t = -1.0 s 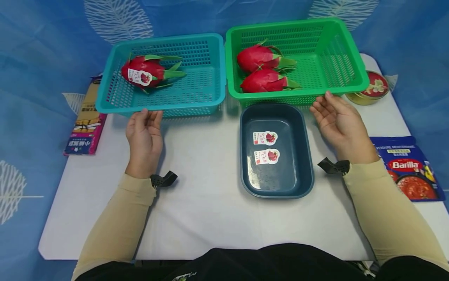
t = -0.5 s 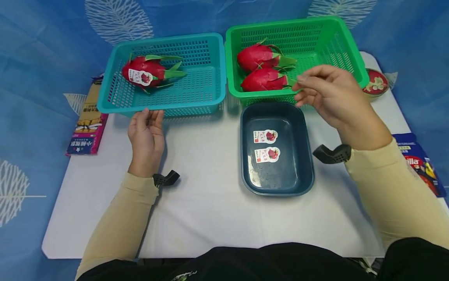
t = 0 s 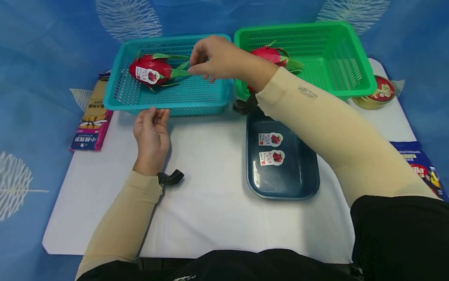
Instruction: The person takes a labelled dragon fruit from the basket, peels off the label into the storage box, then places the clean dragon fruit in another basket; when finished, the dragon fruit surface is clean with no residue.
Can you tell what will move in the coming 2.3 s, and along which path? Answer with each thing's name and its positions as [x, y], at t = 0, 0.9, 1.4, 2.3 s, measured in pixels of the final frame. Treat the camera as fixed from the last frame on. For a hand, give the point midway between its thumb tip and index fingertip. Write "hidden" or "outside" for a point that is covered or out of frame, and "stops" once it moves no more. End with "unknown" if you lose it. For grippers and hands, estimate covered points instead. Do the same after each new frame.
red dragon fruit: [154, 70] [154, 70] [152, 73] [170, 68]
white and red fruit label: [147, 75] [147, 75] [145, 80] [153, 68]
right hand: [192, 68] [177, 72] [174, 78] [176, 53]

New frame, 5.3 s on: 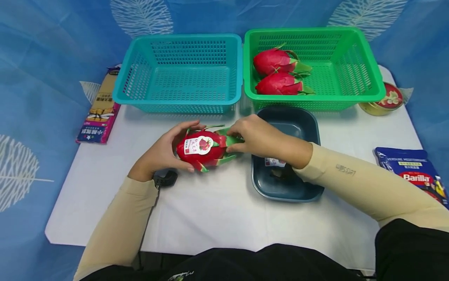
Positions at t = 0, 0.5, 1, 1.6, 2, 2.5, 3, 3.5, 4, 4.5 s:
red dragon fruit: [203, 148] [202, 149] [204, 149] [208, 147] [208, 147] [208, 147] [214, 126] [336, 71] [345, 61] [341, 64]
white and red fruit label: [199, 145] [201, 146] [209, 150] [276, 174] [279, 177] stops
left hand: [199, 144] [201, 147] [202, 147] [204, 145] [203, 145] [203, 146] [210, 123] [336, 70] [349, 57] [343, 62]
right hand: [227, 144] [212, 143] [227, 142] [287, 169] [290, 173] [308, 131] [362, 97] [363, 91] [364, 94] [364, 95]

